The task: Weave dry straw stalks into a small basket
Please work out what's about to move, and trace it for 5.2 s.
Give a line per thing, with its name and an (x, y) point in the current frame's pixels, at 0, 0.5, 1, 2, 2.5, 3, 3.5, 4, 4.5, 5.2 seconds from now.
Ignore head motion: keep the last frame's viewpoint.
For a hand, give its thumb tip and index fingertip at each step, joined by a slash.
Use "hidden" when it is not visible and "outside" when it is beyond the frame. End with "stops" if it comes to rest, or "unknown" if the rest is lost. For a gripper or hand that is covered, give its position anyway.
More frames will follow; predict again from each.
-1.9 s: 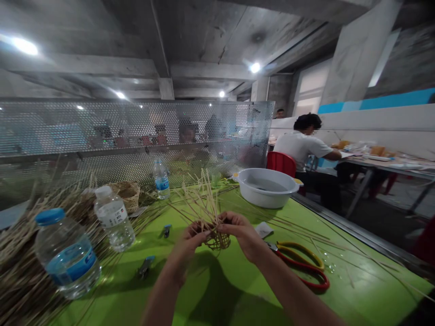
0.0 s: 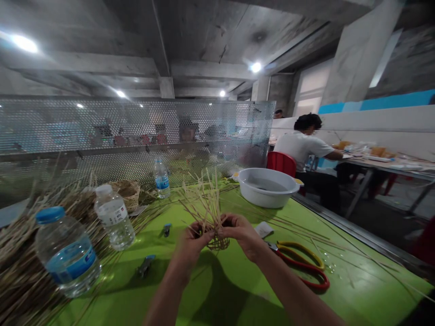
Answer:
left hand: (219, 232)/(217, 233) (215, 231)/(211, 231) (218, 230)/(215, 229) (209, 224)/(208, 227) (209, 226)/(207, 226) (207, 228)/(206, 226) (206, 226)/(206, 227) (208, 226)/(207, 225) (212, 225)/(212, 224) (212, 224)/(212, 225)
right hand: (218, 233)/(218, 228) (214, 231)/(218, 229) (217, 230)/(218, 228) (214, 224)/(216, 224) (214, 225)/(216, 227) (214, 228)/(216, 228) (213, 230)/(215, 229) (214, 229)/(215, 228) (212, 230)/(216, 230) (215, 227)/(217, 227)

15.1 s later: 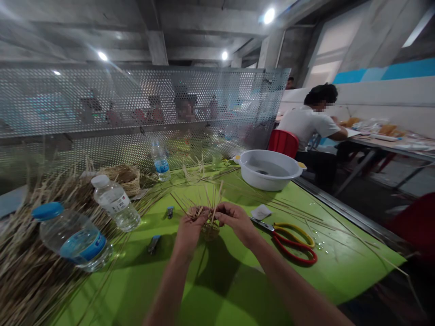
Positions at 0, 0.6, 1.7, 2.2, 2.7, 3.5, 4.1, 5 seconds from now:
left hand: (210, 212)/(209, 212) (212, 210)/(211, 213) (221, 220)/(217, 217) (216, 218)/(214, 219) (217, 219)/(215, 219) (219, 216)/(217, 219) (215, 213)/(214, 220) (209, 210)/(204, 222)

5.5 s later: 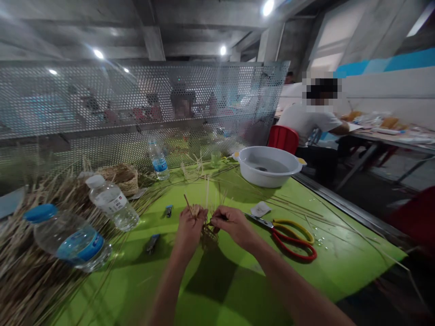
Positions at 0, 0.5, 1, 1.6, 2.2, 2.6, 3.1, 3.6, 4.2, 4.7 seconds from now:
small unfinished woven straw basket: (209, 228) (208, 232) (204, 232) (208, 234) (207, 232) (209, 229) (216, 219) stops
left hand: (205, 210)/(201, 223) (200, 208)/(197, 221) (198, 207)/(197, 219) (200, 208)/(200, 218) (208, 208)/(204, 219) (207, 208)/(208, 215) (211, 218)/(207, 202) (210, 217)/(209, 221) (213, 220)/(208, 220) (211, 216)/(211, 216)
right hand: (212, 220)/(215, 225) (214, 221)/(218, 227) (206, 222)/(208, 220) (208, 222)/(212, 228) (203, 229)/(209, 225) (206, 224)/(211, 223) (219, 211)/(221, 211) stops

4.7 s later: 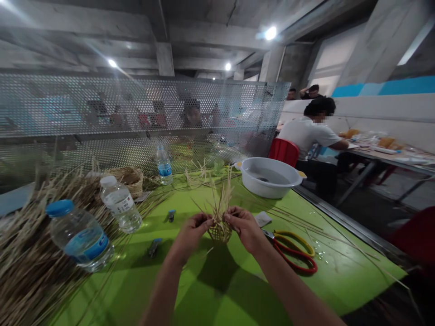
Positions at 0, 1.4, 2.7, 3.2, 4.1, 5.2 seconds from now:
left hand: (216, 221)/(215, 221) (217, 222)/(218, 222) (216, 218)/(214, 214) (223, 226)/(219, 221) (220, 226)/(220, 224) unknown

